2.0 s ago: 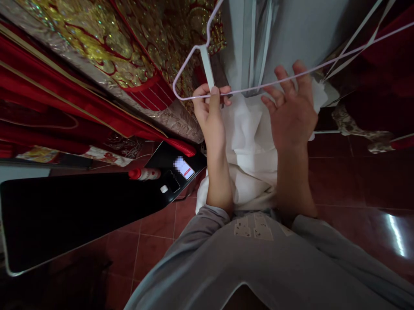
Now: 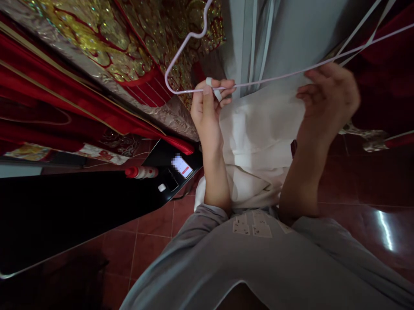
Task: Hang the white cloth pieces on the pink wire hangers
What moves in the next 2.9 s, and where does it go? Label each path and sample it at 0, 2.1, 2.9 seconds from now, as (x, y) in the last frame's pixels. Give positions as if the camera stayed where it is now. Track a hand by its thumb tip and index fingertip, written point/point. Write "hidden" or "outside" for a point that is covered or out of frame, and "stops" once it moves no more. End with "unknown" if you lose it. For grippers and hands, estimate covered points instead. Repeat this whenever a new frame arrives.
left hand: (207, 86)/(218, 88) (210, 90)/(221, 92) (179, 100)/(174, 89)

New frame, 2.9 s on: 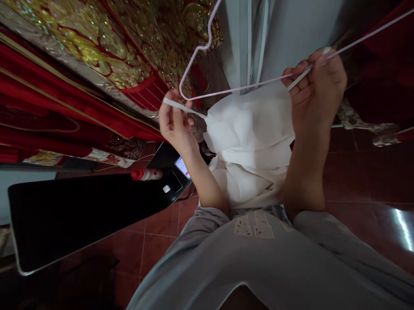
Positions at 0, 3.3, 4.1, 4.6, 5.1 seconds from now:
white garment with straps: (251, 145) (260, 141) (248, 145) (246, 145) (251, 144)
left hand: (177, 104)/(171, 93) (202, 89)/(209, 87) (207, 99)/(218, 104) (153, 64)/(159, 48) (212, 91)/(217, 83)
right hand: (323, 56)/(312, 62) (323, 53)/(326, 49) (306, 67)/(297, 72) (303, 71)/(292, 76) (299, 73)/(290, 76)

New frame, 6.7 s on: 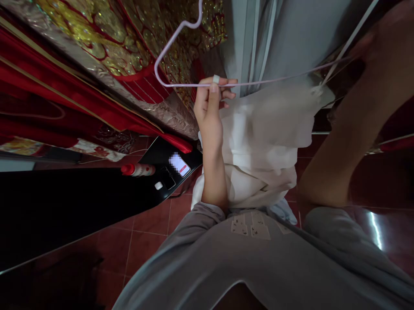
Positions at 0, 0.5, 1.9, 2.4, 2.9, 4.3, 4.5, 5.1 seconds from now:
pink wire hanger: (272, 80) (272, 80) (280, 81) (282, 82) (271, 77) (266, 77) (267, 78) (269, 83)
white garment with straps: (260, 142) (259, 139) (254, 145) (254, 145) (250, 145) (256, 140) (249, 144) (247, 146)
left hand: (215, 85)/(226, 87) (216, 84)/(227, 87) (200, 67)/(197, 45) (192, 38)/(203, 70) (205, 78)/(214, 82) (199, 76)/(209, 78) (204, 78)/(213, 81) (201, 90)/(210, 100)

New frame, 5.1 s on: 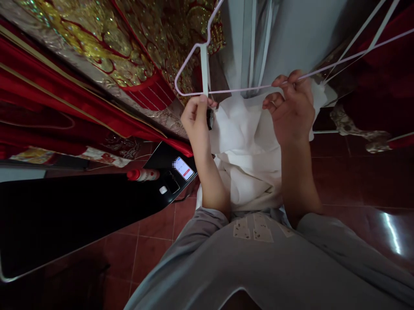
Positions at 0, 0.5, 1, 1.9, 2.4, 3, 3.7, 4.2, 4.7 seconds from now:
pink wire hanger: (268, 86) (272, 87) (270, 88) (271, 86) (269, 87) (273, 85) (283, 79) stops
white garment with straps: (249, 148) (251, 149) (251, 150) (260, 144) (264, 143) (260, 147) (255, 150) stops
left hand: (202, 96)/(211, 105) (167, 64)/(196, 46) (205, 98)/(214, 91) (220, 92)/(225, 96) (219, 90)/(224, 96) (222, 89)/(227, 96) (182, 107)/(175, 91) (213, 72)/(201, 50) (183, 57)/(188, 66)
right hand: (292, 88)/(291, 85) (299, 88)/(294, 85) (296, 92)/(293, 86) (363, 57)/(356, 70) unknown

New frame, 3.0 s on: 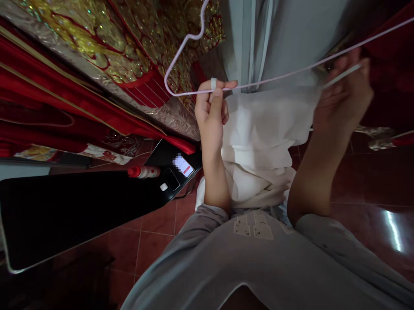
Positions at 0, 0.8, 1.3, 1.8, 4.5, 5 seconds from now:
pink wire hanger: (272, 79) (283, 73) (284, 74) (284, 75) (271, 76) (273, 73)
left hand: (219, 85)/(224, 91) (179, 103)/(172, 87) (208, 67)/(196, 43) (179, 51)/(183, 60) (189, 79)/(202, 80) (194, 81)/(205, 83)
right hand: (353, 71)/(362, 59) (349, 47)/(330, 57) (342, 54)/(321, 64) (335, 56)/(316, 67) unknown

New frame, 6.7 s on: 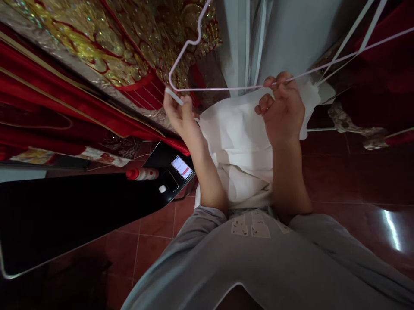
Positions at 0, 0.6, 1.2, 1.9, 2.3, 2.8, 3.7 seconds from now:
pink wire hanger: (262, 86) (264, 83) (262, 83) (258, 85) (263, 81) (270, 81) (272, 84)
white garment with straps: (243, 146) (252, 144) (256, 141) (256, 140) (255, 147) (250, 146) (249, 147)
left hand: (186, 96)/(176, 85) (210, 87)/(219, 90) (212, 90)/(220, 92) (209, 92)/(217, 93) (214, 91)/(222, 92) (197, 98)/(190, 88) unknown
right hand: (281, 86)/(275, 89) (334, 85)/(320, 82) (347, 60)/(333, 72) unknown

